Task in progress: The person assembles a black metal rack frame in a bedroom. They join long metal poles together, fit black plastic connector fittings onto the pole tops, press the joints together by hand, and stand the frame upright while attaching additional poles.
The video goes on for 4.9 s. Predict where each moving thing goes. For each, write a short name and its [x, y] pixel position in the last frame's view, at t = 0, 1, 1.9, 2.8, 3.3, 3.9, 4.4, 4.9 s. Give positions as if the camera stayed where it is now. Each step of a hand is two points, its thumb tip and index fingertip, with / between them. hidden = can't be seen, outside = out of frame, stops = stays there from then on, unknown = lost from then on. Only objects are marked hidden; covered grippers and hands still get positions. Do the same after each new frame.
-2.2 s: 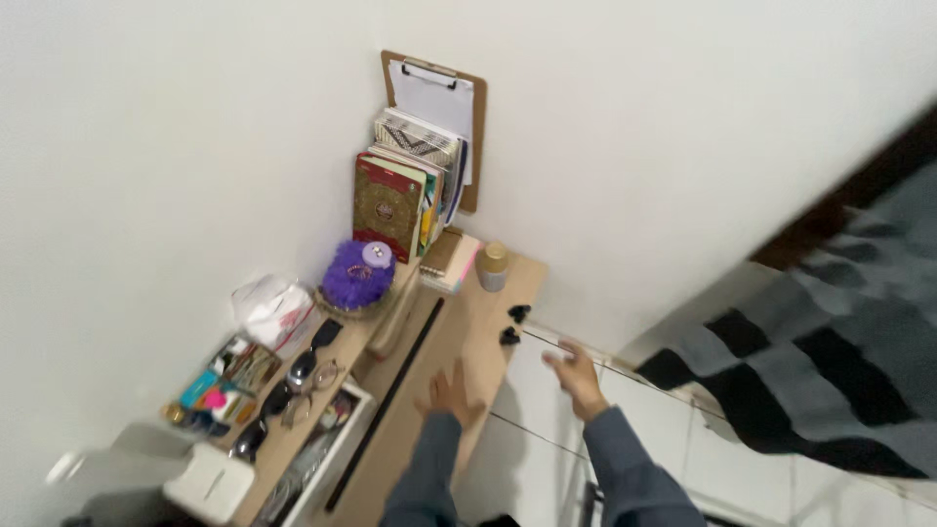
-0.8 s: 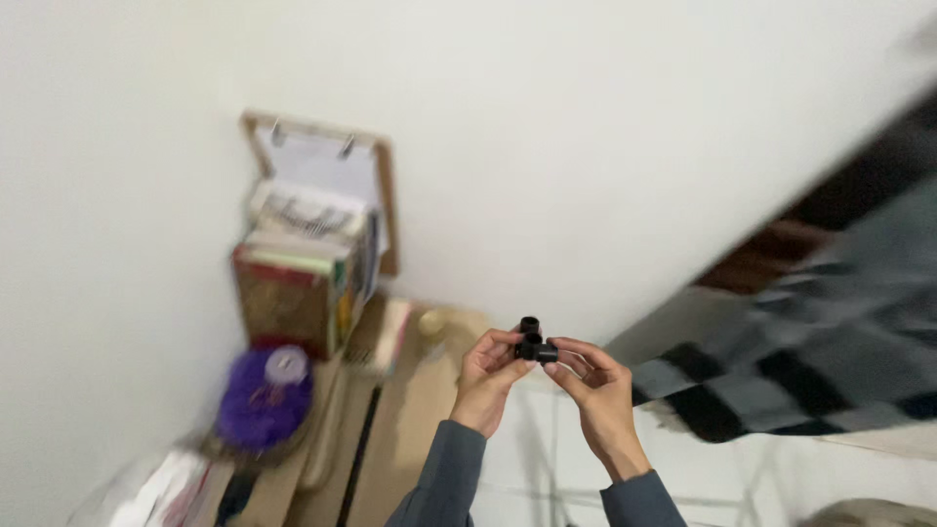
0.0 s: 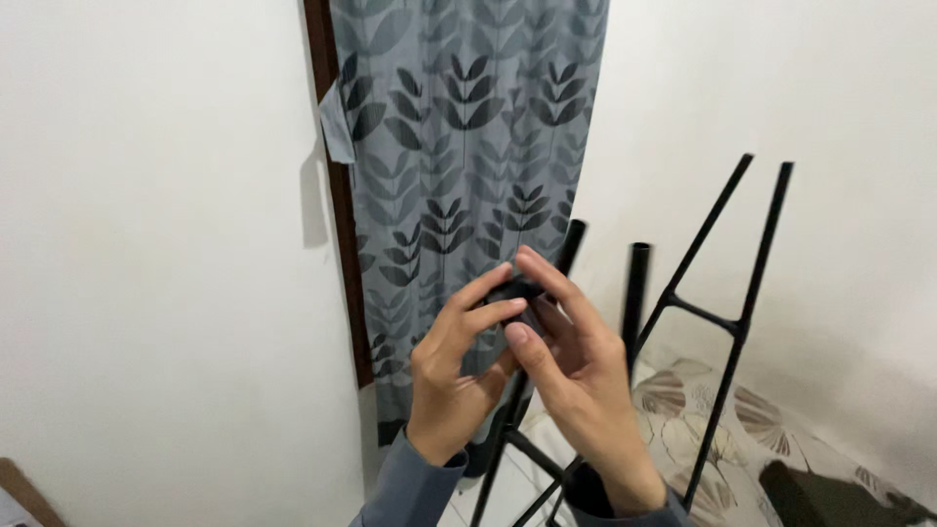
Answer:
black plastic three-way connector: [515, 297] [705, 209] [601, 221] [576, 225] [582, 222] [560, 214] [594, 213] [567, 204]
black metal pole: [539, 325] [539, 325] [542, 344] [525, 343] [536, 333] [531, 330] [539, 333] [539, 336]
left hand: [528, 343]/[516, 302] [538, 251]/[503, 201] [578, 261]/[580, 248] [564, 255]/[585, 255] [562, 246]/[574, 270] [556, 240]/[574, 233] [560, 242]/[568, 232] [557, 240]/[544, 236]
right hand: [516, 327]/[526, 260] [703, 210]/[680, 180] [621, 229]/[606, 193] [595, 240]/[570, 210] [581, 206]/[574, 183] [550, 189]/[551, 170] [590, 196]/[547, 190] [582, 216]/[577, 223]

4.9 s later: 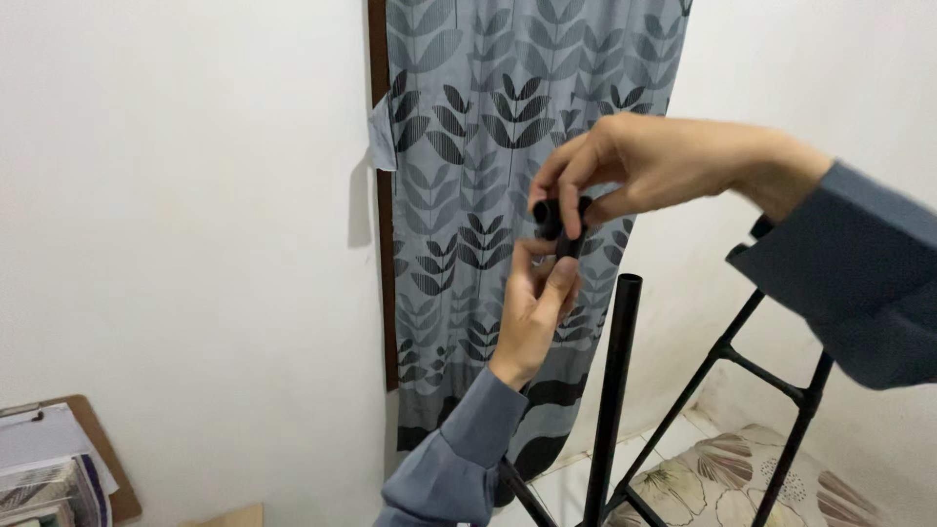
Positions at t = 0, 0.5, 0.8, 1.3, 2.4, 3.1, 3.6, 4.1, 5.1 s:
black plastic three-way connector: [559, 220] [561, 225] [571, 236] [577, 235] [554, 230] [550, 227] [559, 219] [581, 226] [570, 226]
left hand: [567, 256]/[560, 250] [568, 259]/[545, 227] [571, 265]/[554, 230] [578, 260]/[572, 249] [549, 243]/[576, 268] [563, 256]/[577, 274] [556, 248]/[558, 261] [533, 255]/[567, 242] [567, 220]/[584, 198]
right hand: [588, 233]/[583, 239] [544, 225]/[564, 208] [594, 243]/[544, 220] [578, 224]/[543, 180] [567, 228]/[530, 210] [566, 240]/[535, 216] [550, 247]/[531, 203] [609, 250]/[562, 234] [604, 284]/[579, 271]

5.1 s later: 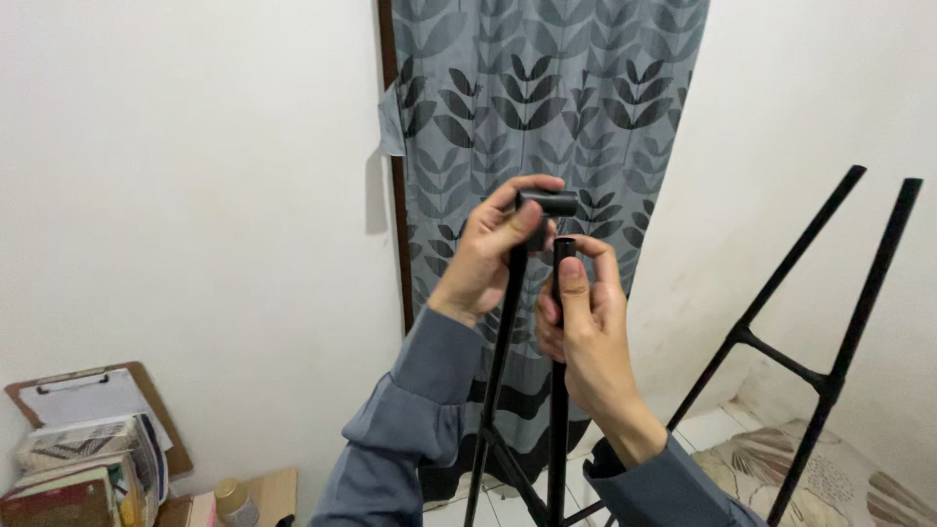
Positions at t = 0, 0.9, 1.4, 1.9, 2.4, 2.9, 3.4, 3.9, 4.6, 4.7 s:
black plastic three-way connector: [542, 205] [515, 133] [535, 139] [577, 130] [562, 225] [551, 294] [534, 255] [556, 235] [549, 209] [554, 204]
black metal pole: [505, 322] [520, 294] [504, 282] [512, 261] [439, 325] [493, 253] [497, 289] [519, 272] [497, 291] [497, 289]
left hand: [536, 198]/[559, 177] [493, 122]/[528, 99] [491, 160]/[486, 109] [517, 248]/[515, 272] [463, 273]/[472, 301] [470, 222]/[499, 266] [480, 269]/[516, 297] [479, 428]/[492, 393] [479, 421]/[487, 405] [478, 421]/[487, 405]
right hand: [575, 264]/[556, 251] [613, 240]/[565, 233] [518, 138]/[521, 129] [559, 107]/[551, 117] unknown

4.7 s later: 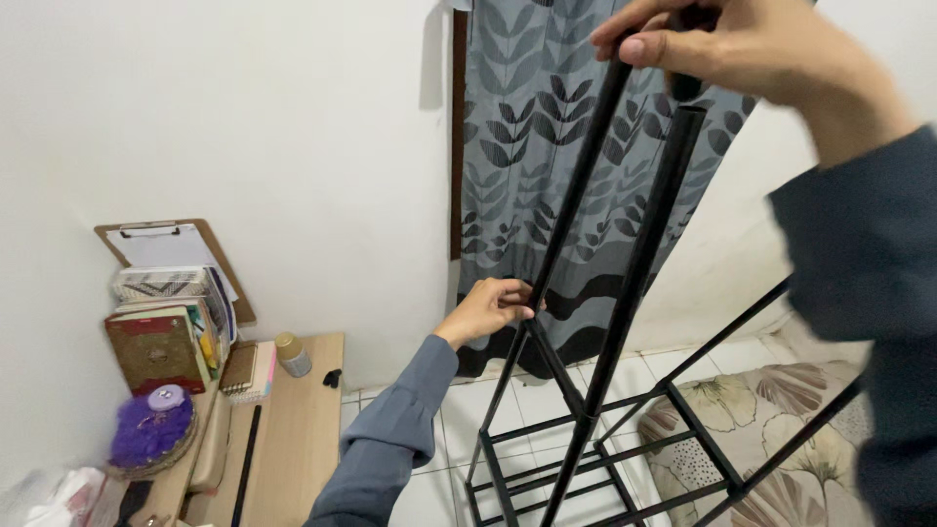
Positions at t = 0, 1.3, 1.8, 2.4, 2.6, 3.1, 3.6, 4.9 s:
black plastic three-way connector: [688, 62] [700, 24] [692, 32] [680, 35] [683, 40] [692, 54] [695, 79] [744, 128]
black metal pole: [578, 176] [594, 193] [588, 193] [579, 189] [578, 202] [577, 204] [578, 208] [567, 225]
left hand: [528, 314]/[538, 300] [531, 319]/[543, 306] [528, 318]/[541, 306] [531, 303]/[540, 290] [525, 307]/[545, 298] [584, 245]/[581, 257] [593, 243]/[587, 241] [584, 112]/[601, 167]
right hand: [626, 55]/[609, 40] [632, 100]/[618, 74] [636, 98]/[623, 72] [628, 95]/[621, 73] [618, 102]/[615, 85] [625, 111]/[614, 88] [621, 118]/[621, 99] [652, 180]/[637, 135]

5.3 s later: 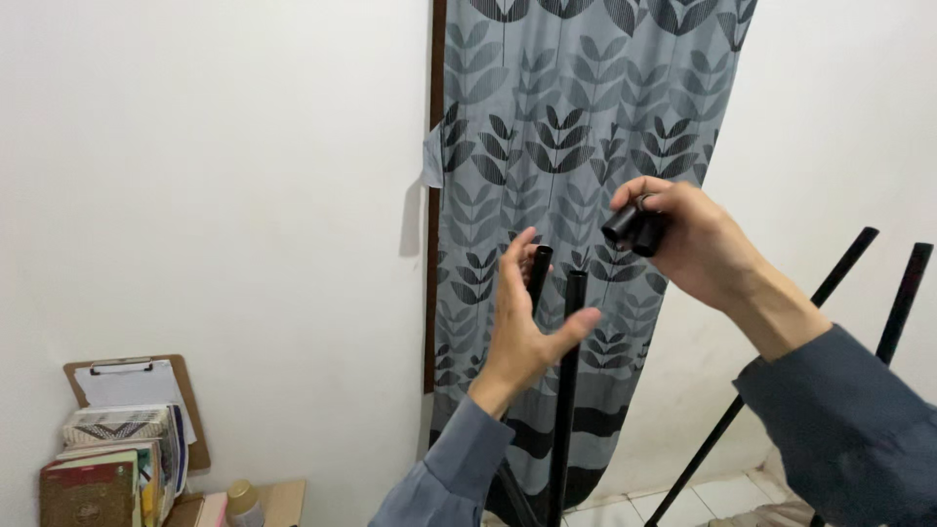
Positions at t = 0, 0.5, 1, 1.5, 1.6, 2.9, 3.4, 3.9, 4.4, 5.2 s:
black plastic three-way connector: [637, 225] [586, 235] [581, 239] [581, 240] [582, 240] [582, 241] [590, 247] [597, 249] [606, 240] [589, 324]
black metal pole: [533, 293] [537, 302] [544, 301] [546, 302] [544, 302] [547, 300] [554, 296] [560, 299] [558, 306] [540, 359]
left hand: [584, 311]/[529, 238] [593, 303]/[542, 255] [600, 305]/[551, 260] [601, 305]/[552, 260] [598, 303]/[549, 260] [594, 293]/[558, 270] [599, 297]/[561, 266] [606, 297]/[566, 265] [617, 303]/[570, 269] [595, 302]/[546, 258]
right hand: [642, 190]/[610, 204] [576, 217]/[562, 224] [565, 227]/[557, 232] [555, 232]/[553, 232] [556, 232]/[554, 233] [556, 238]/[557, 233] [582, 221]/[568, 237] [585, 231]/[575, 237] [597, 222]/[591, 220] [568, 356]/[547, 317]

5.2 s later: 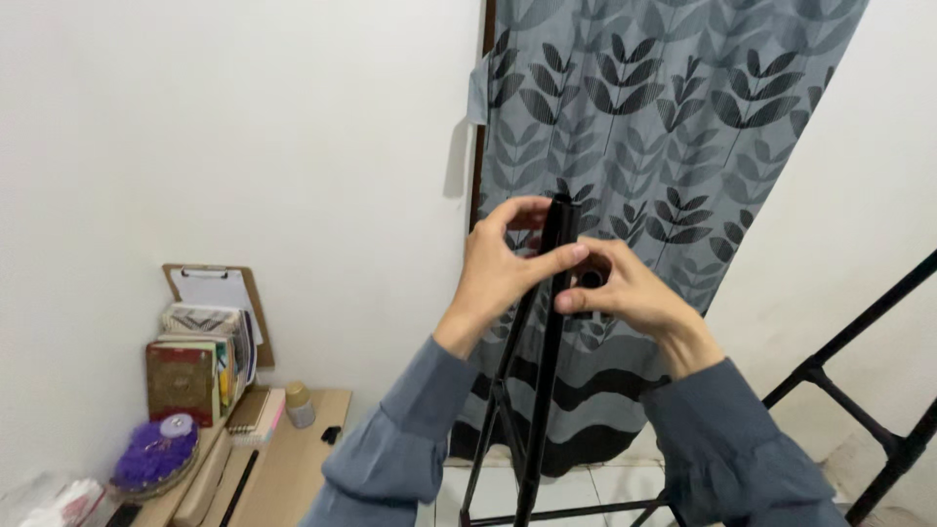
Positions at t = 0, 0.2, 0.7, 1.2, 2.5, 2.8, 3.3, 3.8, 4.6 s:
black plastic three-way connector: [590, 280] [596, 286] [625, 336] [656, 376] [692, 380] [744, 271] [712, 259] [697, 259] [699, 264]
black metal pole: [524, 305] [535, 290] [518, 295] [542, 330] [556, 336] [593, 288] [564, 335] [578, 334] [580, 335]
left hand: [583, 254]/[549, 204] [591, 256]/[555, 200] [553, 243]/[585, 218] [593, 281]/[619, 287] [617, 294]/[650, 297] [629, 370]/[602, 236] [668, 377]/[615, 276] [677, 379]/[633, 283] [675, 378]/[635, 288]
right hand: [557, 307]/[551, 267] [568, 309]/[555, 259] [595, 301]/[600, 269] [632, 332]/[658, 314] [673, 324]/[692, 321] [769, 247]/[733, 245] [711, 243]/[701, 236] [686, 245]/[687, 250] [690, 244]/[692, 254]

